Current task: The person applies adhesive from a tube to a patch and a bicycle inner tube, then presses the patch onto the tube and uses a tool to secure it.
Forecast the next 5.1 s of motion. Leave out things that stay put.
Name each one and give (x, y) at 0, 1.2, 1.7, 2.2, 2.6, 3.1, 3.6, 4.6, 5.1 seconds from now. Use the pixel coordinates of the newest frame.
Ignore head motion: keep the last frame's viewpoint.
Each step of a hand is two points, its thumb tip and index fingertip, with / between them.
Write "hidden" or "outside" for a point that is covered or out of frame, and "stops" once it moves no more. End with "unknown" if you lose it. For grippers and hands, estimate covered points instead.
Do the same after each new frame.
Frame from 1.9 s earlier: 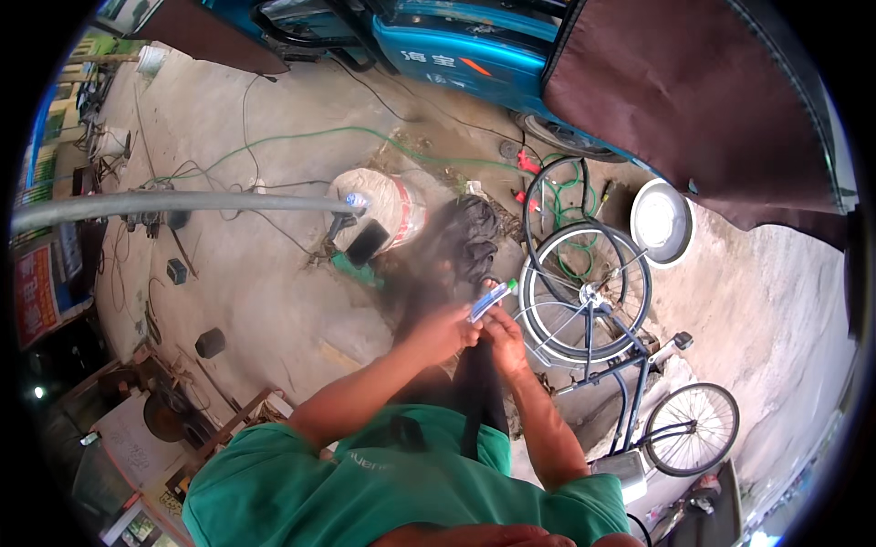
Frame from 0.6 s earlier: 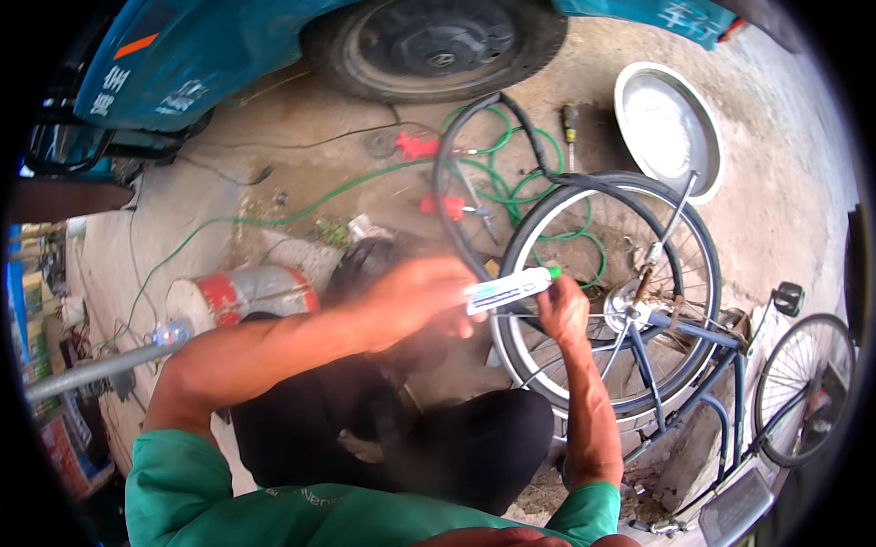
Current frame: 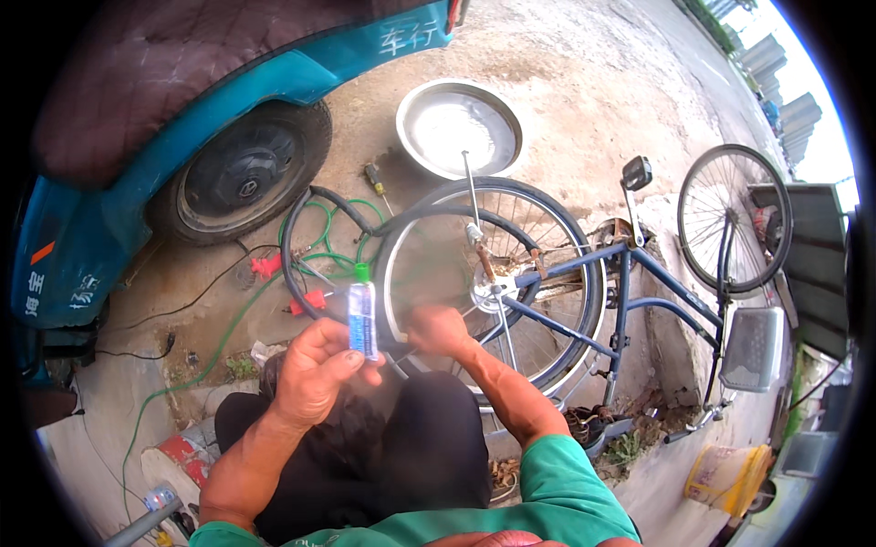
white and blue glue tube: (361, 317) (252, 273) (262, 250) (238, 238) (297, 243) (383, 242) (426, 274) (442, 306) (444, 412)
green glue cap: (363, 272) (242, 221) (247, 206) (220, 206) (285, 223) (382, 214) (446, 251) (467, 290) (473, 422)
black bicycle inner tube: (287, 246) (318, 349) (310, 338) (305, 308) (321, 294) (300, 265) (304, 273) (323, 287) (278, 362)
left hand: (354, 356)/(356, 345) (250, 327)/(263, 267) (264, 285)/(269, 271) (248, 262)/(250, 257) (307, 258)/(308, 256) (382, 269)/(380, 261) (407, 295)/(405, 282) (420, 323)/(418, 312) (415, 407)/(419, 401)
right hand: (413, 332)/(419, 324) (349, 311)/(344, 307) (349, 333)/(358, 314) (384, 323)/(383, 309) (416, 317)/(415, 311) (413, 324)/(412, 317) (407, 327)/(406, 313) (436, 278)/(427, 273) (355, 339)/(363, 327)

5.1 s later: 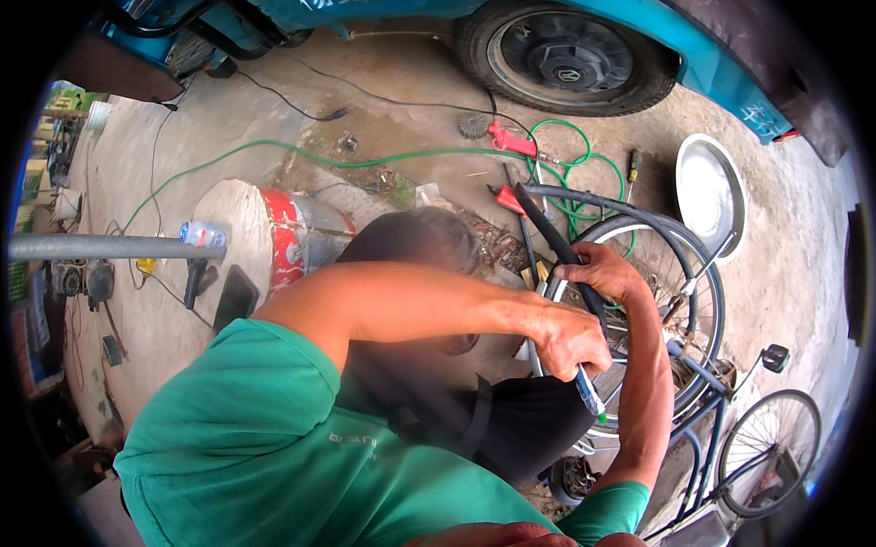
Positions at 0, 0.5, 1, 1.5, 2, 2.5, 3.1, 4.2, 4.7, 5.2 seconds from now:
white and blue glue tube: (589, 392) (620, 316) (641, 273) (628, 258) (645, 269) (635, 261) (617, 257) (620, 237) (614, 238) (610, 228)
green glue cap: (602, 418) (640, 324) (674, 262) (659, 251) (678, 268) (663, 273) (646, 265) (603, 253) (593, 253) (590, 252)
black bicycle inner tube: (556, 243) (660, 218) (685, 246) (689, 251) (703, 260) (696, 254) (687, 248) (644, 241) (632, 236) (628, 234)
left hand: (570, 369)/(578, 367) (595, 309)/(604, 308) (610, 283)/(628, 281) (606, 262)/(607, 262) (623, 266)/(626, 266) (615, 256)/(619, 255) (627, 245)/(616, 265) (625, 239)/(615, 241) (617, 240)/(600, 241) (606, 228)/(594, 226)
right hand: (561, 270)/(565, 266) (649, 243)/(644, 217) (661, 286)/(659, 257) (673, 287)/(664, 256) (685, 302)/(686, 270) (666, 279)/(662, 269) (648, 271)/(645, 258) (603, 258)/(606, 249) (594, 256)/(596, 249) (589, 257)/(596, 250)

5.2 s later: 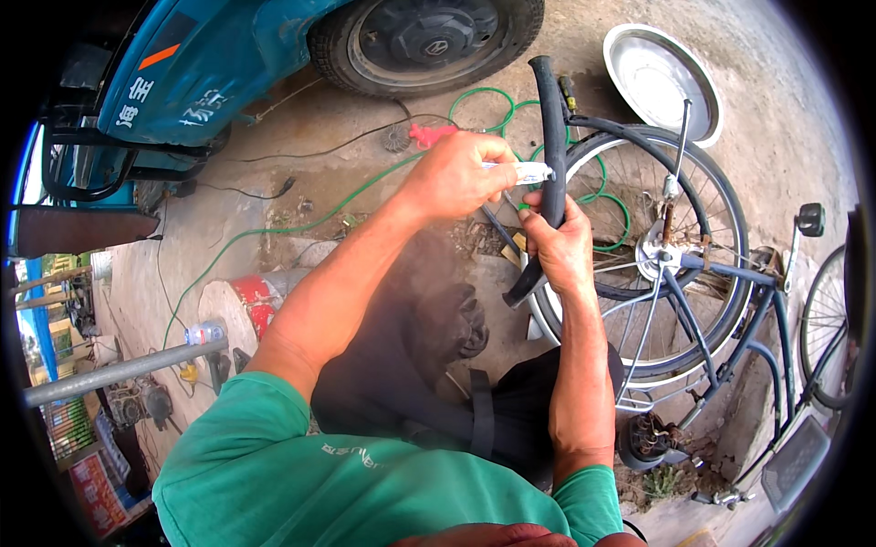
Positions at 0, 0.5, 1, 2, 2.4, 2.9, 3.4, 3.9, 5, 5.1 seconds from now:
white and blue glue tube: (523, 172) (523, 179) (527, 180) (526, 171) (543, 197) (538, 198) (544, 198) (533, 179) (538, 200) (538, 202)
green glue cap: (523, 206) (525, 205) (527, 205) (549, 198) (575, 199) (566, 198) (574, 197) (571, 171) (570, 200) (569, 201)
black bicycle inner tube: (554, 167) (559, 166) (560, 166) (586, 165) (611, 167) (599, 169) (608, 168) (606, 167) stops
left hand: (515, 175)/(507, 180) (521, 179)/(511, 187) (524, 183)/(513, 190) (517, 160)/(526, 175) (534, 194)/(530, 203) (533, 198)/(530, 203) (537, 196)/(535, 205) (526, 173)/(528, 187) (535, 203)/(534, 204) (537, 205)/(534, 205)
right hand: (523, 213)/(530, 202) (525, 210)/(532, 201) (528, 209)/(533, 201) (549, 203)/(554, 192) (579, 206)/(580, 189) (568, 200)/(568, 195) (568, 207)/(575, 192) (575, 204)/(575, 197) (580, 190)/(571, 194) (577, 194)/(571, 197)

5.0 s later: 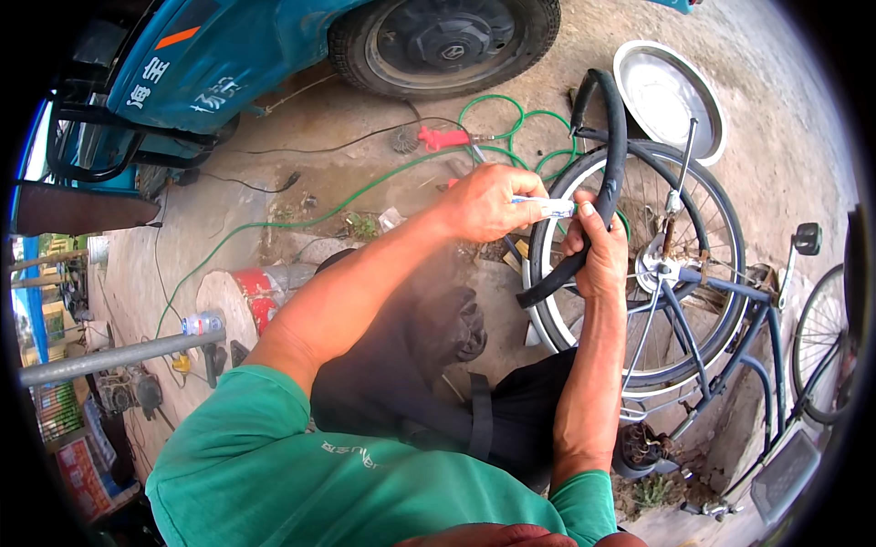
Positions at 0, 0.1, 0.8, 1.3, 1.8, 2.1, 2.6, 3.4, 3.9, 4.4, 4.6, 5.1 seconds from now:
white and blue glue tube: (547, 208) (548, 209) (535, 151) (539, 152) (549, 155) (540, 147) (462, 181) hidden hidden hidden hidden hidden
green glue cap: (578, 209) (577, 211) (507, 112) (515, 117) (527, 126) (514, 114) (462, 156) hidden hidden hidden hidden hidden
black bicycle inner tube: (613, 175) (612, 175) (615, 171) (610, 169) (585, 163) (586, 163) (609, 155) (604, 176) (612, 173) (605, 172) stops
orange tire patch on white film: hidden hidden hidden hidden hidden hidden hidden (578, 229) (568, 201) (567, 210) (561, 205) (558, 204)
left hand: (545, 210)/(543, 211) (546, 213)/(543, 213) (538, 161)/(538, 149) (540, 165)/(540, 156) (553, 172)/(553, 156) (544, 160)/(543, 150) (467, 185)/(462, 187) (575, 231)/(578, 219) (558, 197)/(558, 192) (560, 204)/(562, 192) (558, 197)/(559, 187) (555, 197)/(557, 186)
right hand: (588, 200)/(579, 204) (585, 204)/(578, 207) (591, 206)/(597, 184) (584, 214)/(582, 171) (560, 219)/(558, 183) (560, 219)/(554, 183) (573, 207)/(571, 179) (597, 217)/(578, 185) (595, 208)/(576, 195) (581, 212)/(580, 203) stops

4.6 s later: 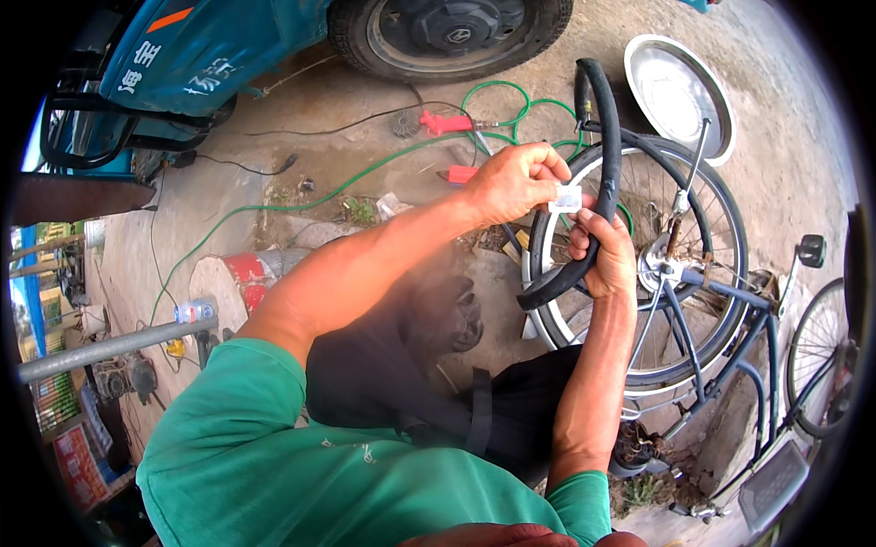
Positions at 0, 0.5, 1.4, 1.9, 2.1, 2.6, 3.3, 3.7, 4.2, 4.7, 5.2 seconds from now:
black bicycle inner tube: (610, 167) (609, 166) (609, 166) (611, 165) (616, 165) (628, 168) (647, 164) (616, 166) (592, 156) (589, 159) (570, 175)
orange tire patch on white film: (565, 200) (562, 198) (572, 205) (569, 200) (572, 201) (570, 199) (546, 149) (578, 155) (590, 173) (594, 194) (573, 155)
silver foil patch backing: hidden hidden hidden hidden hidden (581, 203) (592, 189) (562, 197) hidden hidden hidden
left hand: (563, 192)/(565, 181) (560, 191)/(563, 179) (567, 205)/(562, 202) (562, 201)/(556, 200) (565, 203)/(555, 201) (562, 192)/(559, 195) (537, 142)/(539, 145) (563, 157)/(567, 151) (567, 179)/(571, 174) (573, 195)/(580, 191) (552, 159)/(556, 155)
right hand: (585, 212)/(580, 199) (580, 212)/(579, 197) (576, 207)/(584, 189) (572, 206)/(583, 189) (575, 208)/(585, 188) (586, 209)/(594, 188) (597, 204)/(616, 186) (588, 205)/(599, 175) (561, 209)/(567, 186) (552, 210)/(564, 184) (557, 217)/(554, 189)

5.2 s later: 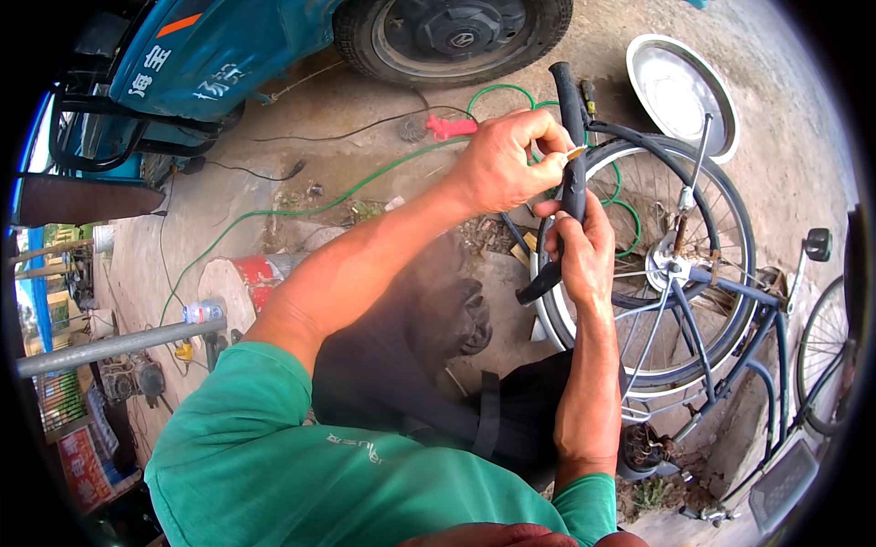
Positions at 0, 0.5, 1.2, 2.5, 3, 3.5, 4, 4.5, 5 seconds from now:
orange tire patch on white film: (576, 152) (568, 141) (576, 172) (567, 177) (569, 174) (572, 167) stops
left hand: (555, 157)/(559, 153) (547, 152)/(550, 146) (553, 178)/(559, 176) (558, 182)/(557, 177) (561, 190)/(561, 187) (564, 214)/(575, 179) (567, 215)/(578, 177) (572, 221)/(582, 176) (574, 220)/(582, 180)

